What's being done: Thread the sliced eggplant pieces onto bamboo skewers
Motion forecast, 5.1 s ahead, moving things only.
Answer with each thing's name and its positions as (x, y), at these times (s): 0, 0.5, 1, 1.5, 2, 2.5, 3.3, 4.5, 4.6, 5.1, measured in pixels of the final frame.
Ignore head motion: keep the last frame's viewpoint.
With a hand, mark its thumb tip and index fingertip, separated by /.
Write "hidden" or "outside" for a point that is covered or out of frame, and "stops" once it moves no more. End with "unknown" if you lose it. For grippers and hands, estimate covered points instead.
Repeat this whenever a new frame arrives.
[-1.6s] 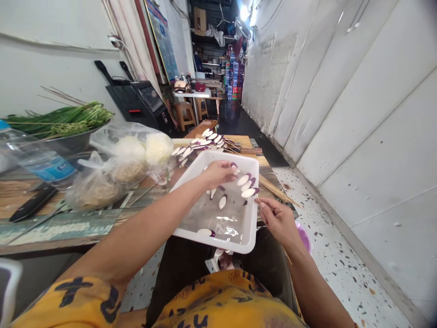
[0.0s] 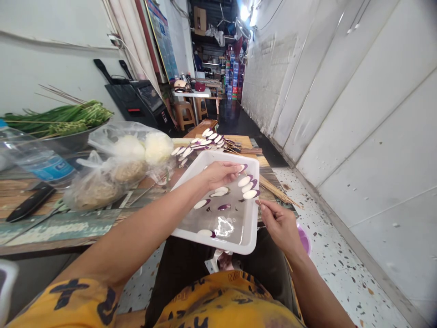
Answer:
bamboo skewer with eggplant slices: (255, 190) (254, 189) (256, 182) (254, 184) (254, 183) (254, 184) (257, 183) (262, 182) (259, 184) (251, 188)
eggplant slice: (242, 168) (243, 170) (246, 164) (243, 162) (242, 160) (244, 160) (248, 166) (253, 164) (248, 167) (241, 172)
eggplant slice: hidden hidden hidden hidden hidden hidden hidden hidden (227, 169) (235, 162)
left hand: (243, 168)/(243, 168) (246, 172)/(244, 171) (252, 172)/(252, 174) (257, 184)/(252, 181) (249, 165)/(250, 166) (247, 158)/(249, 163) (259, 182)/(255, 180) (234, 184)/(232, 182) (235, 174)/(232, 174) (233, 161)/(233, 162)
right hand: (263, 206)/(256, 202) (261, 204)/(254, 200) (260, 198)/(254, 194) (257, 195)/(251, 194) (256, 195)/(250, 195) (256, 195)/(251, 195) (259, 192)/(254, 194) (265, 198)/(260, 196) (263, 200)/(258, 198) (258, 205)/(253, 202)

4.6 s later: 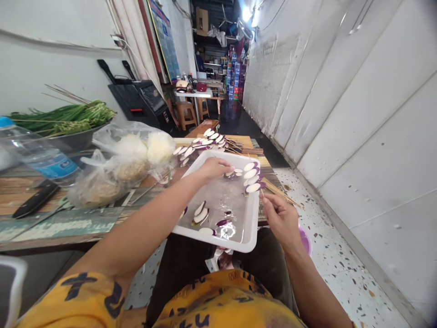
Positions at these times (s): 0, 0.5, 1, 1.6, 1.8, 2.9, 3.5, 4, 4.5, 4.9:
bamboo skewer with eggplant slices: (260, 184) (253, 188) (251, 189) (251, 189) (252, 189) (254, 189) (254, 188) (257, 180) (215, 139) (208, 138)
eggplant slice: (250, 167) (242, 172) (241, 176) (241, 176) (242, 176) (244, 175) (245, 172) (247, 162) hidden hidden
eggplant slice: (228, 169) (236, 162) (235, 160) (237, 160) (237, 161) (241, 163) (244, 165) (245, 154) hidden hidden
left hand: (236, 175)/(233, 174) (234, 161)/(235, 162) (235, 161)/(236, 159) (236, 162)/(237, 161) (236, 162)/(237, 161) (240, 164)/(240, 164) (244, 167)/(243, 166) (235, 201)/(238, 193) (233, 211)/(232, 214) (234, 211)/(234, 213)
right hand: (264, 200)/(259, 198) (259, 204)/(254, 202) (259, 207)/(253, 206) (259, 206)/(253, 205) (259, 206)/(253, 206) (261, 206)/(253, 204) (260, 203)/(253, 202) (265, 193)/(259, 189) (223, 142)/(226, 147) (212, 140)/(218, 140)

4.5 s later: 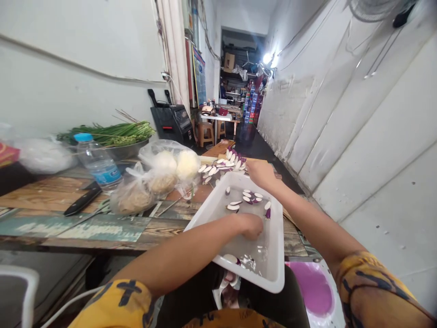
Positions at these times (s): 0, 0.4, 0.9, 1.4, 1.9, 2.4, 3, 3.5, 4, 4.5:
bamboo skewer with eggplant slices: (240, 163) (232, 160) hidden hidden hidden hidden hidden hidden hidden hidden
bamboo skewer: hidden hidden hidden (287, 210) (292, 183) (289, 220) (282, 230) (284, 230) (292, 219) (302, 208)
eggplant slice: hidden hidden hidden (267, 221) (267, 221) (264, 233) (268, 196) (268, 194) (293, 220) (303, 211)
left hand: (252, 238)/(251, 241) (253, 239)/(252, 240) (240, 222)/(239, 216) (250, 200)/(244, 207) (250, 203)/(253, 205) (260, 232)/(261, 228) (259, 193)/(260, 192) (259, 193)/(261, 186) (279, 217)/(279, 215) (281, 214)/(271, 218)
right hand: (248, 166)/(249, 171) (236, 163)/(240, 163) (288, 208)/(288, 211) (289, 206)/(290, 212) (295, 195)/(290, 188) (293, 228)/(286, 221) (290, 244)/(279, 234) (293, 243)/(284, 232) (280, 208)/(277, 213) (293, 201)/(294, 211)

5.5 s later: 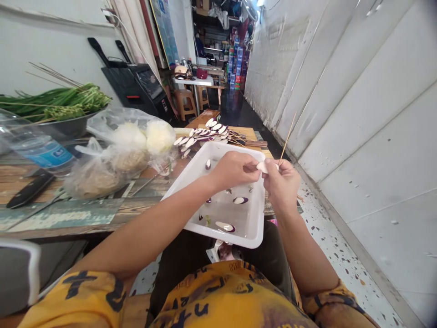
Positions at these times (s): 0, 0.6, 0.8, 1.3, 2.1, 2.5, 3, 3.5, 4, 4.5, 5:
bamboo skewer: (281, 157) (277, 163) (266, 164) (275, 164) (260, 194) (262, 193) (261, 192) (261, 192) (265, 183) (271, 180) (265, 191)
eggplant slice: (263, 168) (265, 171) (258, 177) (249, 164) (243, 160) (243, 158) (243, 159) (247, 159) (258, 168) (268, 169) (259, 181)
left hand: (255, 172)/(255, 174) (252, 171)/(249, 178) (252, 175)/(246, 178) (251, 166)/(254, 161) (243, 159)/(244, 158) (242, 157)/(245, 157) (244, 158)/(247, 158) (247, 157)/(250, 159) (264, 167)/(263, 171) (225, 204)/(224, 195) (249, 186)/(242, 187)
right hand: (267, 158)/(269, 165) (266, 161)/(269, 171) (257, 166)/(255, 173) (272, 166)/(263, 170) (266, 206)/(258, 197) (268, 205)/(259, 197) (266, 203)/(257, 197) (265, 201)/(256, 197) (264, 184)/(254, 185) (275, 184)/(266, 187) (269, 195)/(261, 200)

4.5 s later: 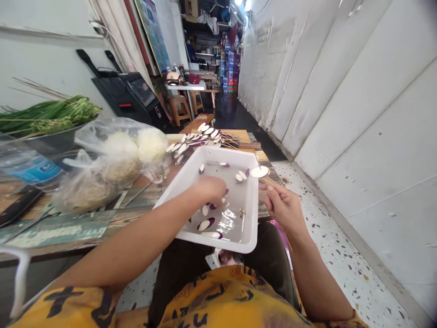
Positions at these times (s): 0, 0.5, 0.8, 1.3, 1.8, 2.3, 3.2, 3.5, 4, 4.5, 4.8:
bamboo skewer: (264, 182) (258, 193) (259, 186) (257, 184) (264, 206) (260, 201) (275, 208) (276, 203) (282, 206) (288, 213) (280, 211)
eggplant slice: (259, 171) (251, 184) (254, 176) (253, 174) (236, 153) (241, 159) (253, 168) (255, 168) (260, 171) (263, 175) (261, 175)
left hand: (221, 208)/(218, 199) (242, 189)/(236, 190) (251, 168)/(253, 180) (256, 175)/(259, 173) (235, 152)/(237, 148) (240, 157)/(244, 155) (258, 165)/(261, 170) (259, 166)/(263, 169) (263, 170)/(268, 171) (266, 173)/(271, 173) (266, 174)/(270, 174)
right hand: (268, 186)/(260, 189) (263, 198)/(255, 203) (262, 191)/(254, 194) (260, 192)/(251, 191) (269, 213)/(260, 212) (266, 213)/(257, 207) (278, 213)/(265, 211) (273, 208)/(268, 190) (284, 205)/(268, 195) (288, 212)/(273, 207) (281, 213)/(270, 209)

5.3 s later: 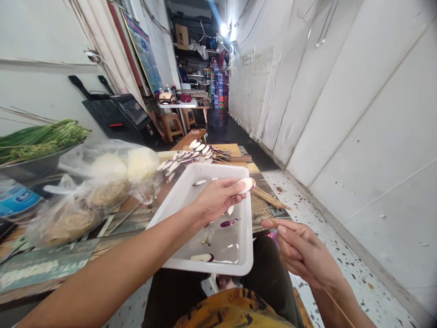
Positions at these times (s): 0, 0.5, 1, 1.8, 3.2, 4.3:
bamboo skewer: (277, 226) (277, 226) (274, 223) (272, 217) (276, 221) (273, 221)
eggplant slice: (246, 185) (251, 191) (252, 190) (255, 195) (265, 208) (255, 197)
left hand: (250, 185)/(253, 184) (255, 193)/(258, 191) (255, 188)/(259, 187) (258, 193)/(262, 191) (266, 209)/(270, 211) (256, 196)/(258, 194)
right hand: (276, 227)/(259, 222) (279, 225)/(262, 221) (277, 233)/(266, 219) (275, 224)/(263, 215) (276, 229)/(266, 216) (275, 226)/(265, 221)

